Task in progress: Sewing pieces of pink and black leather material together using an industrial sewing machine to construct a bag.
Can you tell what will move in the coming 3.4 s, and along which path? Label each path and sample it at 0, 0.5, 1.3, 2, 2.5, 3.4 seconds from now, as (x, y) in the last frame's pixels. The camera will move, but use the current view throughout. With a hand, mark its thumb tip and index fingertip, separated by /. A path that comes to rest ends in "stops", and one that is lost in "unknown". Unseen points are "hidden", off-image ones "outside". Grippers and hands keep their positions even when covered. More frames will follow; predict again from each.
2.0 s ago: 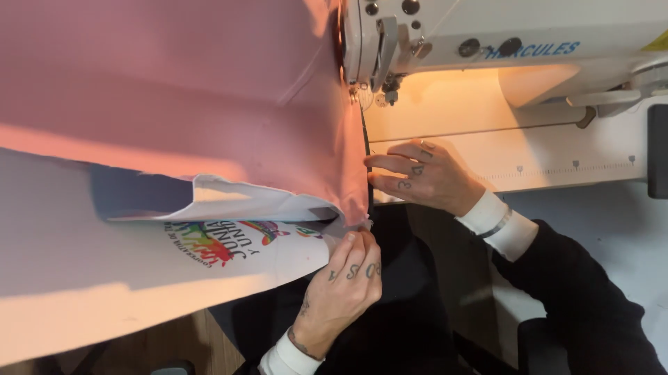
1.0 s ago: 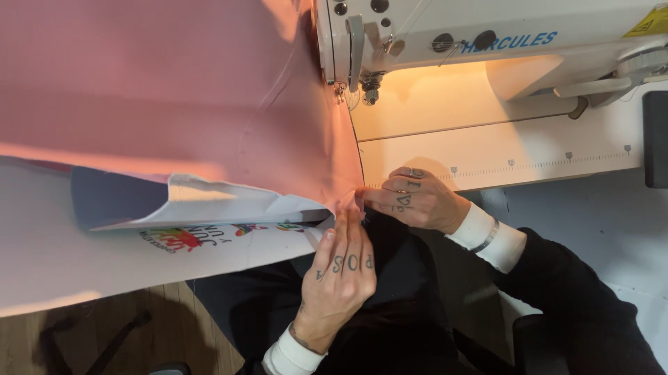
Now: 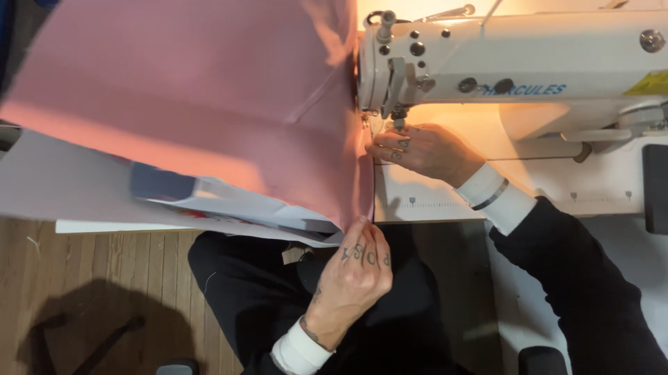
pink, white and black leather bag panels: (214, 120) (221, 124) (232, 127) (229, 119) (229, 110) (223, 78)
left hand: (371, 247)/(368, 222) (371, 252)/(370, 225) (362, 251)/(363, 239) (369, 245)/(363, 236) (370, 242)/(367, 227) (321, 116)/(319, 90)
right hand: (394, 148)/(369, 146) (380, 161)/(366, 155) (388, 168)/(363, 157) (378, 161)/(361, 147) (387, 180)/(363, 166) (387, 184)/(371, 171)

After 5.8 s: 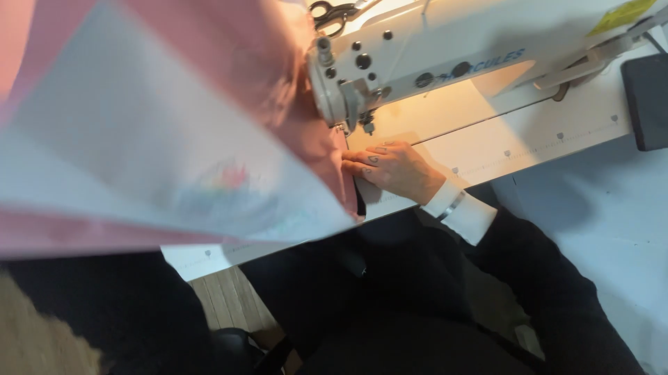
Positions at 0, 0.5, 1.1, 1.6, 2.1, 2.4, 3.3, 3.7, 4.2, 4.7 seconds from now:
pink, white and black leather bag panels: (177, 125) (202, 137) (211, 146) (215, 151) (210, 170) (219, 134) (239, 133) (294, 142) (234, 144) (236, 157)
right hand: (364, 174)/(344, 164) (362, 172)/(346, 163) (369, 175)/(347, 163) (372, 213)/(366, 214) (382, 209)/(369, 202) (369, 225)/(366, 199) (377, 220)/(365, 215) (373, 242)/(361, 233) (382, 229)/(371, 221) (382, 198)/(368, 189)

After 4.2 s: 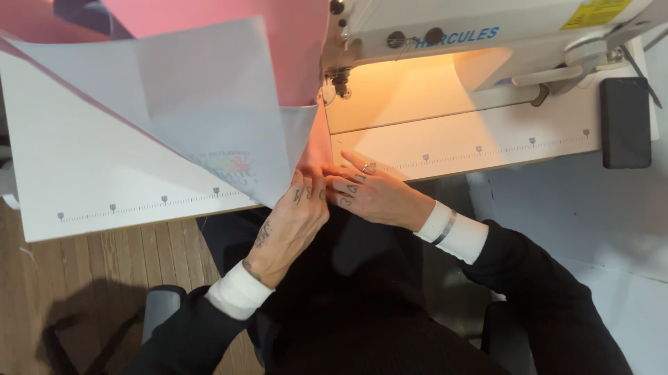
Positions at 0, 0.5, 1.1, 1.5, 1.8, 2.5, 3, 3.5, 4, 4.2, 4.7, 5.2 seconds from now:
pink, white and black leather bag panels: (204, 83) (204, 97) (200, 95) (179, 99) (174, 106) (171, 110) (166, 119) (175, 107) (179, 85) (178, 86) (174, 64) (174, 79)
left hand: (308, 203)/(295, 187) (309, 197)/(312, 184) (306, 178)/(304, 171) (300, 175)/(293, 172) (295, 176)/(292, 176) (315, 178)/(309, 163) (317, 185)/(315, 169) (321, 179)/(317, 165) (320, 174)/(318, 156) (321, 169)/(318, 154) (323, 154)/(319, 136) (319, 152)/(314, 134)
right hand: (344, 198)/(334, 190) (347, 165)/(333, 153) (336, 164)/(330, 157) (342, 163)/(330, 156) (341, 131)/(336, 117) (335, 131)/(321, 117) (337, 131)/(317, 118) (337, 133)/(326, 123) (336, 131)/(326, 120) (334, 127)/(328, 115) (340, 130)/(323, 118) (340, 123)/(330, 118)

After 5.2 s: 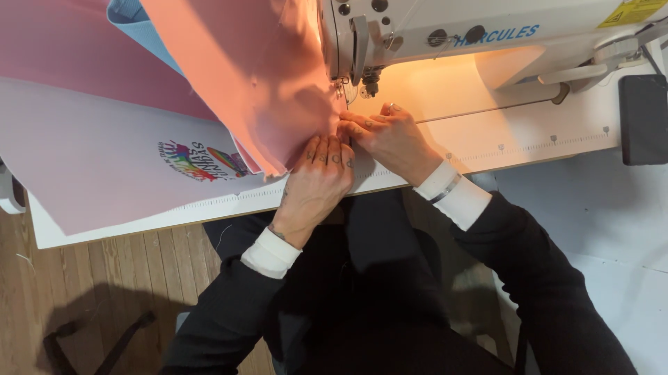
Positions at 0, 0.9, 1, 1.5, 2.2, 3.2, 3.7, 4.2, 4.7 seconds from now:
pink, white and black leather bag panels: (193, 94) (187, 69) (189, 68) (181, 91) (172, 90) (171, 76) (163, 73) (174, 70) (171, 70)
left hand: (341, 161)/(336, 144) (339, 147)/(334, 124) (338, 149)/(333, 123) (334, 157)/(334, 131) (331, 126)/(329, 125) (334, 122)/(333, 121) (329, 133)/(331, 139) (330, 145)/(330, 140) (337, 150)/(331, 133)
right hand: (360, 131)/(349, 126) (367, 129)/(349, 120) (364, 131)/(352, 123) (361, 128)/(346, 122) (355, 131)/(353, 116) (355, 145)/(345, 136) (351, 144)/(351, 141) (352, 143)/(344, 135) (353, 128)/(343, 117)

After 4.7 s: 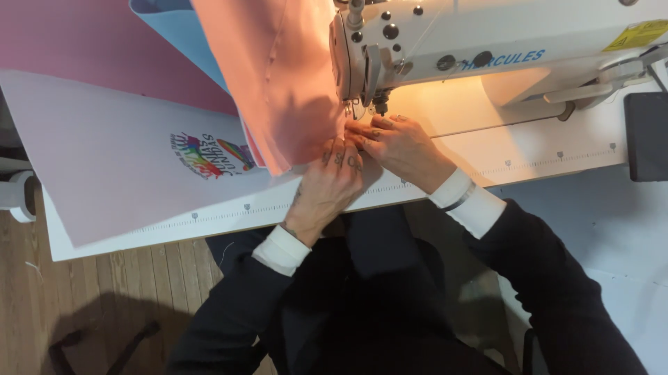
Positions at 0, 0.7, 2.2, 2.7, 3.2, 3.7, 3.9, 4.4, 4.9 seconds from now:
pink, white and black leather bag panels: (193, 94) (201, 96) (202, 97) (200, 89) (200, 69) (204, 52) (201, 50) (203, 41) (189, 26)
left hand: (352, 169)/(346, 152) (344, 172)/(342, 149) (344, 166)/(342, 142) (348, 156)/(340, 135) (347, 147)/(344, 121) (347, 149)/(343, 124) (347, 144)/(344, 123) (347, 137)/(345, 113) (342, 133)/(343, 116)
right hand: (367, 146)/(357, 136) (367, 165)/(354, 145) (366, 154)/(362, 148) (365, 144)/(358, 141) (364, 138)/(358, 132) (370, 139)/(355, 125) (370, 136)/(361, 125) (368, 133)/(359, 116) (421, 160)/(417, 146)

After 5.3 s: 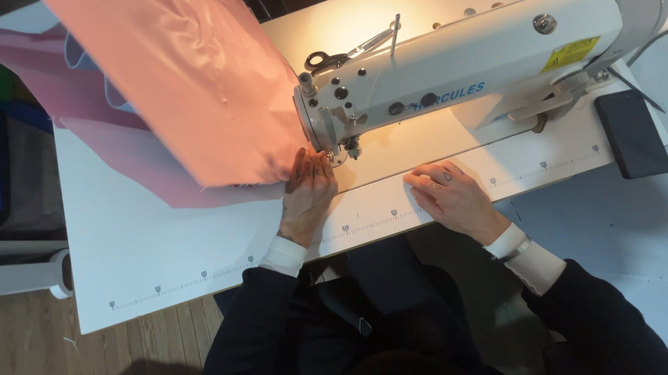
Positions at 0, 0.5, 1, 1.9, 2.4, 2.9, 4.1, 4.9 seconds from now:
pink, white and black leather bag panels: (183, 94) (188, 98) (182, 88) (211, 112) (234, 120) (167, 168) (107, 245) (98, 237)
left hand: (319, 168)/(317, 152) (324, 161)/(317, 150) (321, 167)/(319, 149) (319, 188)/(311, 171) (317, 184)/(311, 177) (262, 223)/(257, 209) (172, 312)/(170, 306) (164, 333)/(147, 328)
right hand: (417, 195)/(409, 178) (491, 147)/(528, 110) (508, 147)/(512, 131) (489, 162)/(519, 122) (497, 167)/(508, 134) (556, 153)/(570, 136) (195, 269)/(189, 262) (185, 283)/(176, 266)

